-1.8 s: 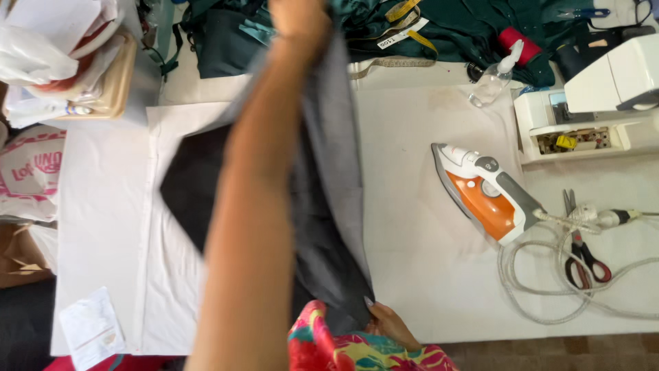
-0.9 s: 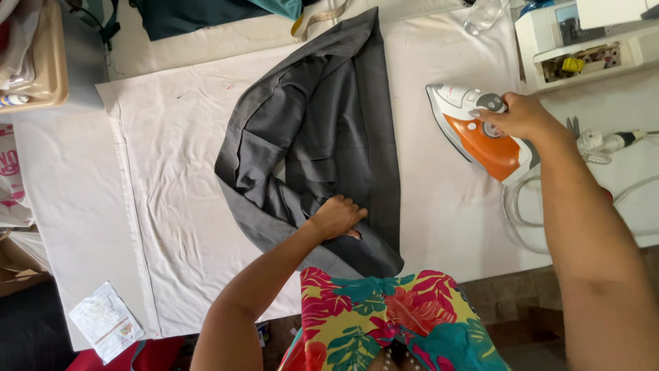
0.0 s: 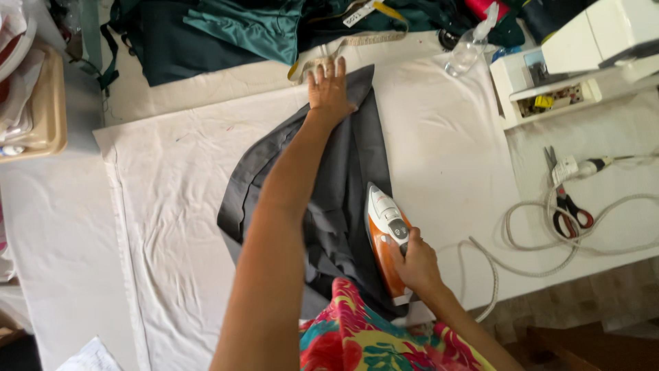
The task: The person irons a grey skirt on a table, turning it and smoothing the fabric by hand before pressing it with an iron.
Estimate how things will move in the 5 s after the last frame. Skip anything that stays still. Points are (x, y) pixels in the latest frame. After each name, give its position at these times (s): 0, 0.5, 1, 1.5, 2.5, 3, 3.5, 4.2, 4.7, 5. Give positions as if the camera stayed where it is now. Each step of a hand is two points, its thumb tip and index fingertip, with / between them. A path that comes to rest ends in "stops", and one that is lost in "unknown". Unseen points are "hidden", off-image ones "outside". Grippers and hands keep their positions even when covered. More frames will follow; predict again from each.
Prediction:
grey skirt: (329, 191) (338, 183) (312, 176) (312, 181) (316, 183) (319, 179) (315, 179) (328, 202) (156, 324) (273, 189)
orange and white iron: (389, 242) (377, 161) (374, 133) (394, 247) (391, 248) (383, 190) (397, 142) (469, 147) stops
left hand: (356, 109)/(340, 57) (346, 57)/(346, 59) (334, 223)/(332, 205) (324, 238)/(325, 215) (329, 244)/(337, 234) (331, 235)/(337, 222) (283, 149)/(277, 146) (241, 210)/(240, 204) unknown
right hand: (390, 239)/(405, 237) (376, 142)/(393, 144) (363, 110)/(387, 104) (389, 247)/(408, 245) (393, 242)/(411, 235) (383, 177)/(401, 174) (390, 126)/(412, 123) (372, 161)/(388, 151) (361, 305)/(355, 298) (376, 308)/(363, 300)

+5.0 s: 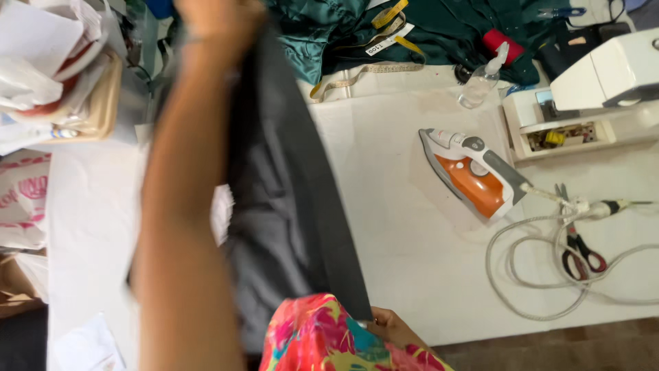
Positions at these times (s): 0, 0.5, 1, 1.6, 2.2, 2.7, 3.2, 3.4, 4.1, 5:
grey skirt: (278, 191) (328, 204) (321, 194) (320, 195) (331, 190) (348, 182) (333, 182) (327, 174) (326, 180) (324, 185)
orange and white iron: (475, 173) (475, 173) (468, 171) (401, 248) (397, 252) (384, 183) (392, 120) (389, 146) (391, 184) (384, 252)
left hand: (288, 91)/(281, 70) (339, 192)/(316, 177) (318, 189)/(287, 187) (288, 191)/(282, 185) (360, 96)/(328, 80) (384, 55)/(380, 52) (375, 113)/(374, 94) (354, 206)/(349, 194) (363, 261)/(353, 252) (355, 274)/(347, 268)
right hand: (364, 319)/(353, 311) (433, 271)/(429, 260) (458, 166)/(479, 161) (395, 243)/(414, 244) (395, 249)/(410, 257) (383, 173)/(398, 180) (387, 93)/(404, 97) (383, 127)/(404, 131) (389, 170)/(404, 180) (383, 244)/(401, 240)

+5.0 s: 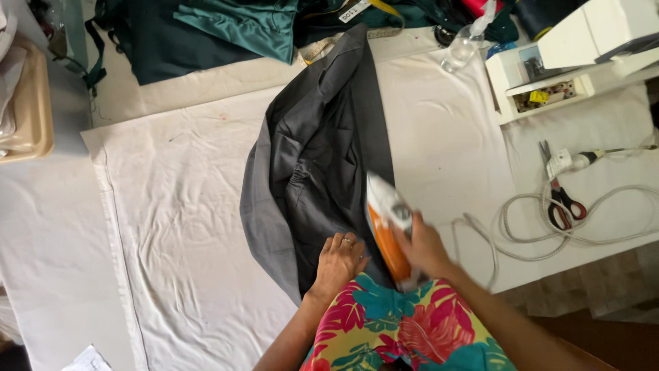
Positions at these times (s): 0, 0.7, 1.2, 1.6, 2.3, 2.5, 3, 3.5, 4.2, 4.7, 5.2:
grey skirt: (319, 170) (320, 159) (331, 161) (330, 193) (177, 254) (297, 189) (331, 188) (328, 191) (331, 192) (320, 190) (337, 185)
orange and white iron: (391, 231) (382, 103) (434, 149) (479, 143) (479, 143) (479, 143) (479, 143) (479, 143) (479, 143) (457, 207) (425, 232)
left hand: (365, 257)/(357, 253) (355, 233)/(348, 226) (277, 100)/(271, 96) (221, 218)/(222, 208) outside (260, 5)/(256, 6) (327, 173)/(292, 172) (297, 184)/(283, 186) (334, 213)/(335, 215) (347, 248)/(345, 226) (333, 71)/(330, 63)
right hand: (391, 224)/(407, 217) (379, 84)/(393, 87) (432, 135)/(452, 135) (385, 131)/(412, 87) (370, 306)/(392, 310) (394, 275)/(385, 272) (411, 252)/(411, 251) (411, 240)/(415, 247) (490, 140)/(513, 120) (463, 201)/(470, 193) (426, 228)/(439, 234)

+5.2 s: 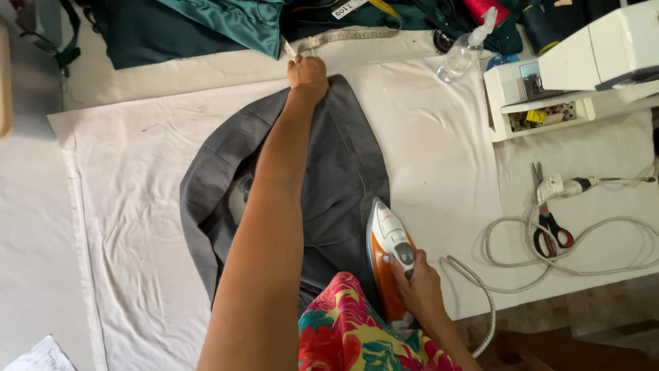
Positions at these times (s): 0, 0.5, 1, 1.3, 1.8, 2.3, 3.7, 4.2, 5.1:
grey skirt: (314, 196) (317, 190) (296, 187) (299, 201) (302, 198) (302, 198) (306, 201) (302, 220) (111, 272)
orange and white iron: (392, 260) (376, 188) (375, 129) (376, 137) (386, 144) (379, 162) (420, 233) (475, 158) (475, 158)
left hand: (317, 76)/(315, 67) (351, 56)/(358, 48) (340, 187)/(340, 188) (366, 288)/(362, 275) (359, 293)/(355, 291) (327, 292)/(319, 287) (287, 196)/(270, 188) (277, 253)/(260, 262) unknown
right hand: (390, 258)/(406, 264) (378, 174)/(393, 180) (366, 104)/(390, 104) (369, 112)/(388, 113) (383, 115)/(397, 124) (377, 136)/(397, 137) (423, 222)/(445, 218) (380, 187)/(405, 171) (350, 345)/(367, 354)

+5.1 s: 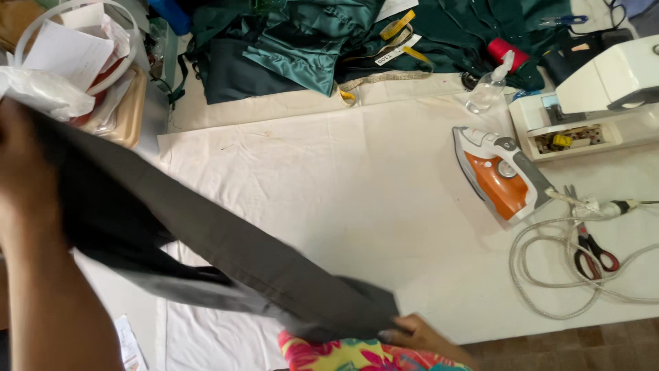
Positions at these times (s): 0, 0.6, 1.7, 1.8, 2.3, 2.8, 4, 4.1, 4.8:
grey skirt: (196, 237) (359, 220) (350, 209) (356, 213) (371, 193) (382, 196) (372, 191) stops
orange and white iron: (500, 173) (500, 173) (429, 279) (425, 279) (425, 238) (422, 181) (435, 143) (435, 143) (433, 152)
right hand: (383, 328)/(398, 338) (419, 319)/(416, 313) (436, 278)/(452, 273) (428, 275)/(440, 280) (426, 231)/(436, 241) (424, 160)/(435, 173) (439, 117)/(448, 130) (438, 117)/(447, 129) (428, 128)/(440, 138)

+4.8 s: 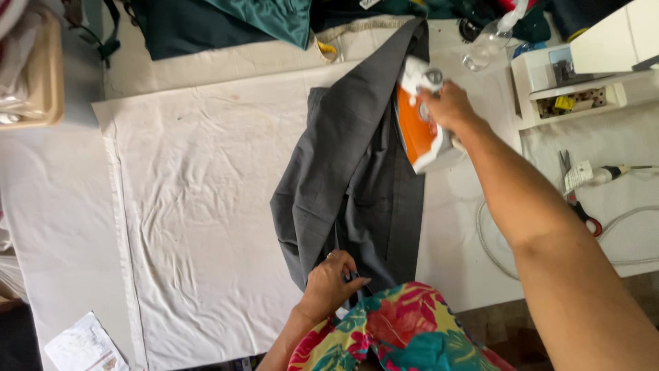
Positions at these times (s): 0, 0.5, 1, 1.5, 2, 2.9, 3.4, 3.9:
grey skirt: (352, 165) (350, 175) (350, 176) (351, 175) (353, 170) (353, 174) (358, 182) (302, 227)
orange and white iron: (423, 115) (420, 172) (420, 173) (420, 172) (419, 119) (419, 239) (466, 218) (494, 199)
left hand: (366, 280)/(351, 270) (371, 285)/(357, 274) (376, 285)/(362, 274) (378, 286)/(364, 276) (375, 282)/(359, 273) (338, 244)/(326, 231) (316, 196)/(316, 192) (121, 319)/(107, 320)
right hand: (420, 87)/(433, 98) (420, 153)/(428, 164) (421, 153)/(429, 162) (421, 153)/(428, 162) (423, 87)/(431, 102) (419, 230)/(432, 228) (468, 209)/(486, 213) (422, 216)/(436, 189)

